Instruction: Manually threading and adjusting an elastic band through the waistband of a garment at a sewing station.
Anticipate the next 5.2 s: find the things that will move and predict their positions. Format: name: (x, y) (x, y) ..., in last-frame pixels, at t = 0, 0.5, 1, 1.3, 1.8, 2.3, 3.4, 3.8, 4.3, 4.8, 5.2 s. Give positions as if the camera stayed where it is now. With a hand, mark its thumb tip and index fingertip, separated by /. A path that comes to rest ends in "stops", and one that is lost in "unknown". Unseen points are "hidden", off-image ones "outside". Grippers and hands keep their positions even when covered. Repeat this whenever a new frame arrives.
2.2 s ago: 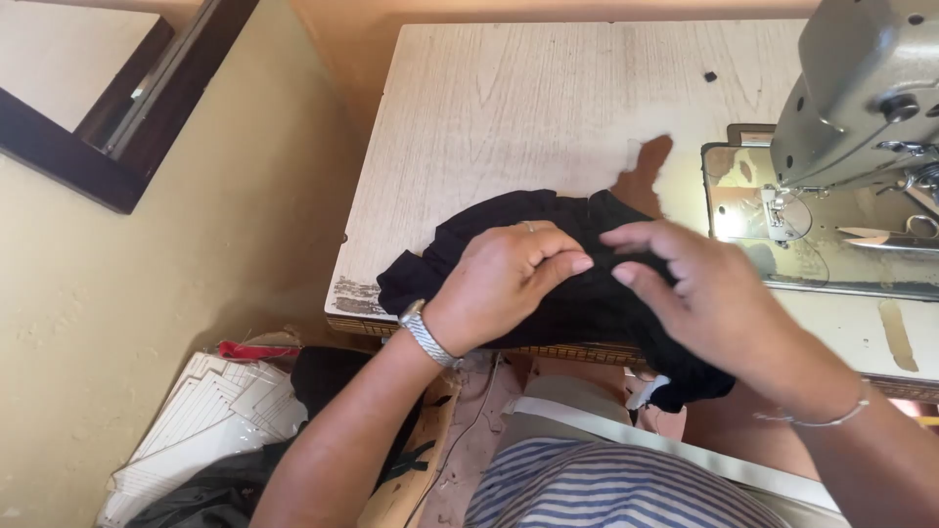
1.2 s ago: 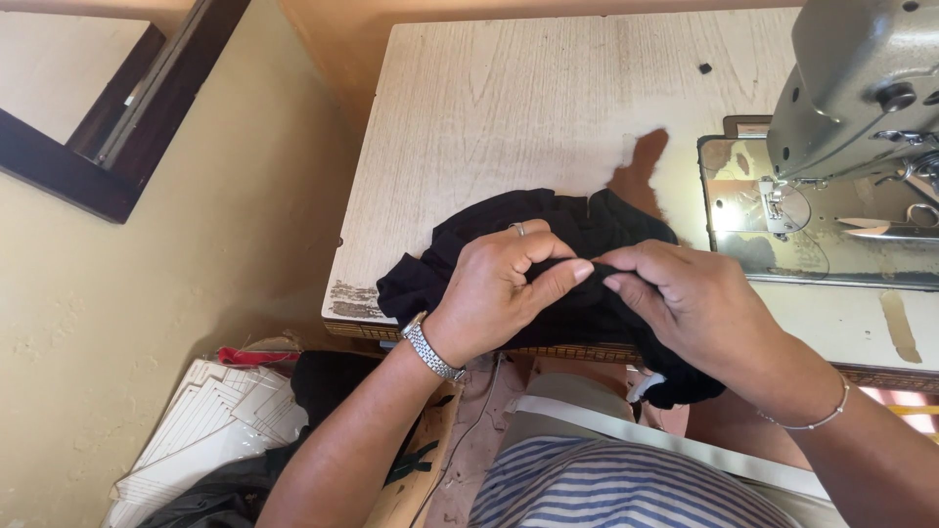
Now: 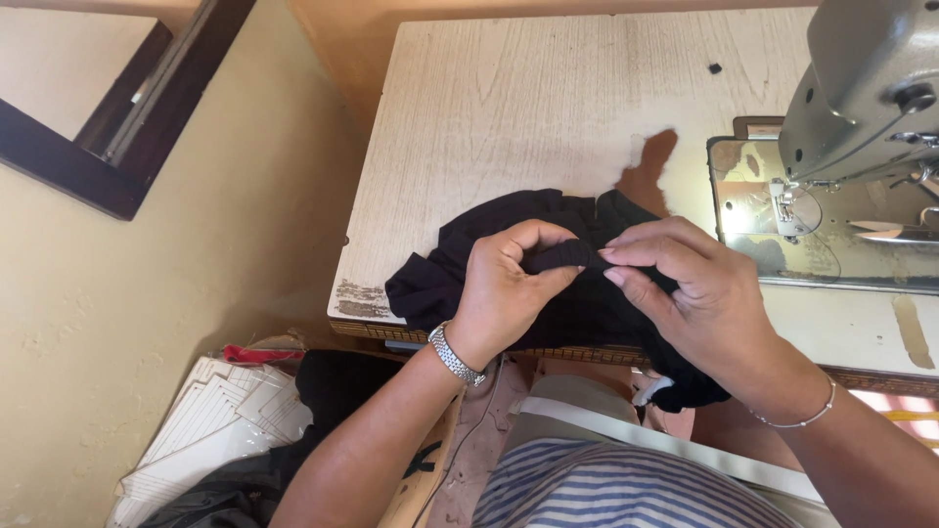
black garment: (584, 305) (584, 257) (570, 254) (573, 246) (583, 249) (587, 251) (585, 256) (584, 258) (599, 248) (595, 251) (597, 258)
white elastic band: (650, 387) (689, 377) hidden hidden hidden hidden hidden hidden hidden hidden hidden
left hand: (583, 263)/(580, 251) (544, 110)/(550, 104) (541, 113)/(546, 143) (567, 115)/(564, 138) (590, 160)/(584, 149) (588, 145)/(579, 137) (546, 112)/(542, 113) (559, 121)/(559, 130) (558, 147)/(571, 105) (555, 136)/(563, 139) (561, 159)/(558, 156)
right hand: (612, 270)/(609, 258) (586, 99)/(575, 107) (590, 142)/(586, 139) (590, 126)/(583, 146) (598, 121)/(592, 135) (599, 132)/(602, 128) (601, 151)/(585, 155) (595, 180)/(594, 169) (630, 113)/(618, 121) (603, 139)/(586, 141) (609, 134)/(591, 125)

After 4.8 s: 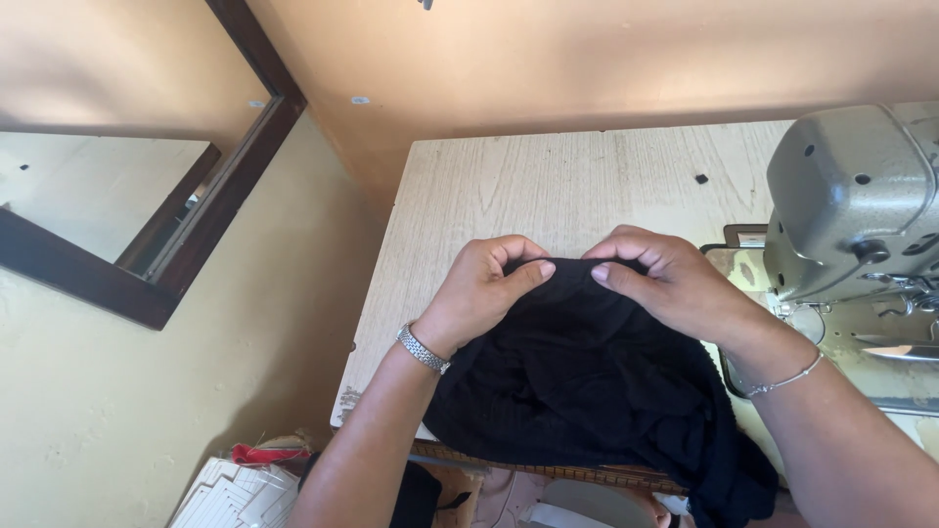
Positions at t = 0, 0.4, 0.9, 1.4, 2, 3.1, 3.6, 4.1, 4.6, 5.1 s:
black garment: (594, 374) (597, 381) (591, 325) (596, 352) stops
left hand: (548, 263)/(556, 265) (555, 285)/(554, 279) (427, 283)/(434, 275) (568, 246)/(561, 198) (570, 251)/(574, 242) (574, 256)/(577, 251) (591, 269)/(577, 239) (584, 250)/(587, 244) (582, 254)/(582, 258) (567, 242)/(574, 219)
right hand: (595, 264)/(580, 265) (601, 259)/(584, 250) (664, 189)/(669, 194) (625, 217)/(618, 213) (620, 228)/(612, 226) (614, 244)/(602, 237) (611, 239)/(598, 239) (603, 242)/(588, 232) (608, 248)/(597, 247) (602, 240)/(590, 233)

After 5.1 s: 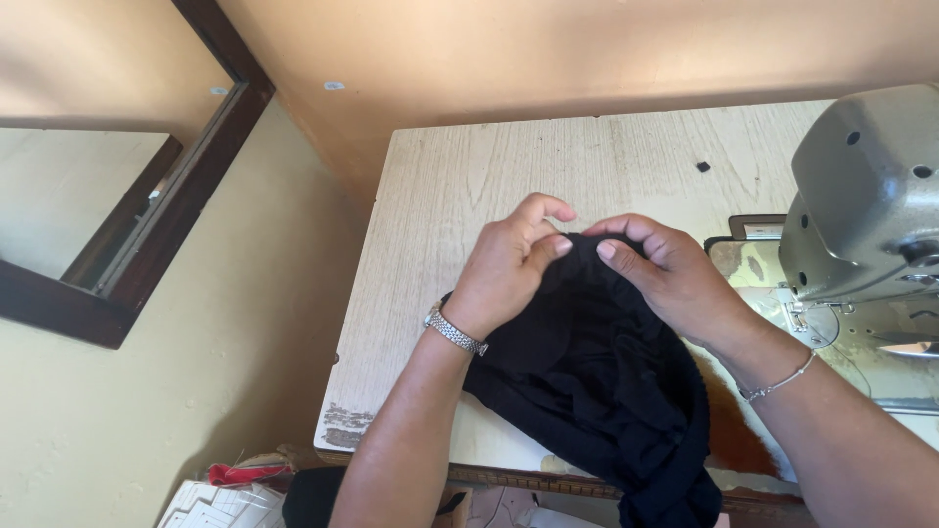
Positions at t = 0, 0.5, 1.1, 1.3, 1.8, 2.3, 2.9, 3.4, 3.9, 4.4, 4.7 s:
black garment: (599, 367) (597, 371) (600, 366) (598, 367) (590, 355) (590, 361) (583, 355) (593, 356) (599, 388) (598, 383) (608, 379)
left hand: (566, 241)/(573, 216) (540, 246)/(558, 242) (544, 238)/(567, 216) (531, 224)/(554, 197) (476, 211)/(507, 192) (526, 227)/(545, 222) (440, 194)/(460, 192) (430, 200)/(453, 192) (570, 241)/(583, 231) (583, 249)/(587, 250) (579, 259)/(581, 236)
right hand: (605, 239)/(590, 231) (594, 262)/(595, 225) (588, 247)/(584, 246) (611, 253)/(604, 262) (673, 293)/(678, 316) (636, 307)/(625, 299) (685, 327)/(690, 355) (769, 394)/(755, 398) (594, 266)/(584, 247) (600, 257)/(592, 252) (615, 242)/(614, 238)

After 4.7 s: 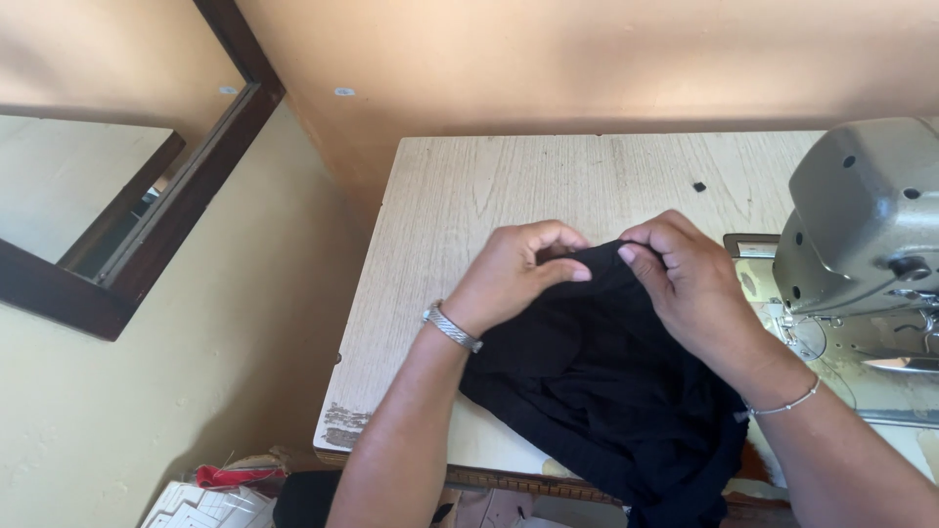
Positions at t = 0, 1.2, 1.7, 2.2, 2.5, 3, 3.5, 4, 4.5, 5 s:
black garment: (613, 381) (618, 380) (625, 382) (629, 384) (627, 381) (587, 332) (590, 355) (589, 362) (561, 309) (547, 332)
left hand: (588, 265)/(590, 244) (590, 261)/(590, 252) (600, 281)/(580, 256) (590, 257)/(592, 252) (585, 245)/(576, 260) (450, 189)/(448, 201) (524, 221)/(519, 234) (561, 223)/(553, 240) (455, 174)/(454, 204) (492, 206)/(494, 223)
right hand: (623, 251)/(620, 247) (629, 250)/(618, 240) (640, 253)/(632, 237) (636, 262)/(622, 245) (615, 262)/(606, 255) (627, 262)/(629, 286) (624, 301)/(615, 272) (627, 314)/(637, 257) (672, 302)/(645, 273) (552, 256)/(564, 232)

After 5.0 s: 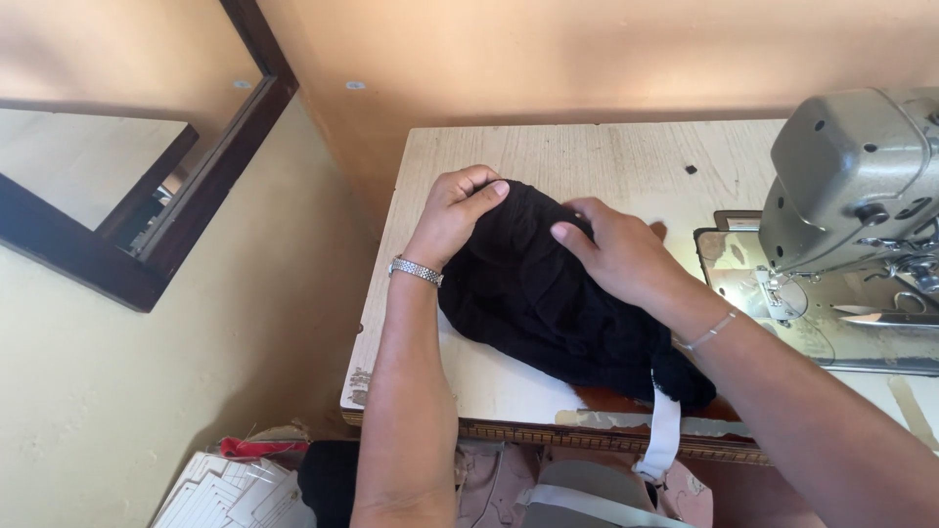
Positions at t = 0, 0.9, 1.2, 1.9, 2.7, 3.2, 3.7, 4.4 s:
black garment: (555, 301) (582, 317) (566, 313) (573, 308) (582, 321) (571, 315) (570, 303) (566, 298)
left hand: (502, 185)/(504, 200) (552, 202)/(544, 214) (537, 192)/(532, 205) (535, 188)/(529, 204) (580, 208)/(593, 160) (544, 213)/(560, 212) (518, 186)/(511, 177) (421, 157)/(431, 163)
right hand: (559, 228)/(568, 208) (601, 250)/(602, 260) (579, 270)/(567, 232) (570, 208)/(569, 214) (584, 236)/(582, 240) (607, 247)/(595, 228) (639, 266)/(647, 286) (709, 340)/(756, 369)

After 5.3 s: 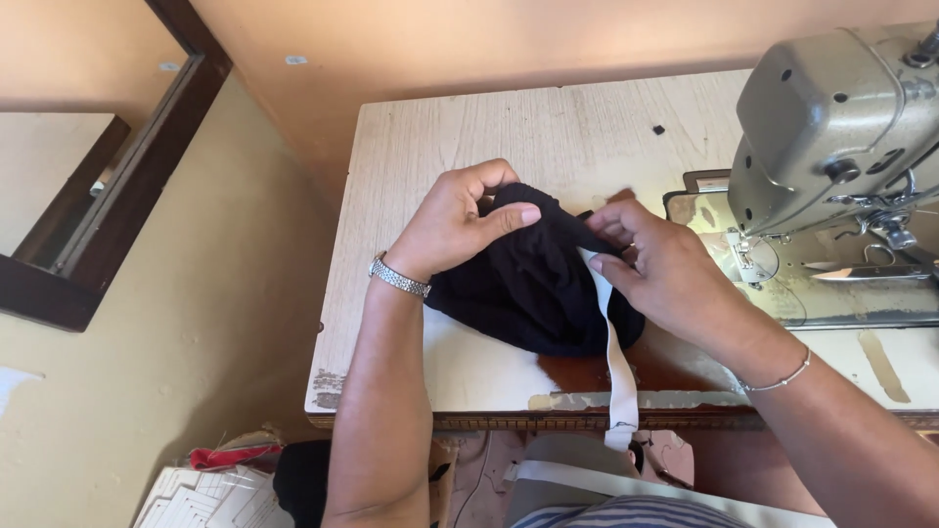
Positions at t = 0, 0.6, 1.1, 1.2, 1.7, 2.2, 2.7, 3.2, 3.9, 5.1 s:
black garment: (531, 282) (530, 286) (536, 280) (539, 274) (547, 289) (534, 285) (537, 280) (540, 282) (547, 295) (556, 293)
white elastic band: (621, 374) (661, 363) (691, 372) (711, 387) (638, 386) (648, 408) (734, 430) (637, 403) (653, 365) (577, 366)
left hand: (538, 210)/(518, 211) (522, 181)/(510, 213) (492, 148)/(450, 188) (483, 143)/(442, 185) (552, 190)/(513, 210) (500, 164)/(459, 187) (414, 134)/(380, 183) (513, 182)/(483, 193) (564, 206)/(528, 224) (590, 233)/(545, 232)
right hand: (601, 262)/(591, 225) (564, 228)/(556, 235) (635, 277)/(654, 304) (641, 281)/(676, 313) (660, 417)/(656, 399) (588, 276)/(588, 266) (704, 338)/(698, 356) (623, 266)/(612, 267) (623, 298)/(608, 259) (644, 279)/(630, 244)

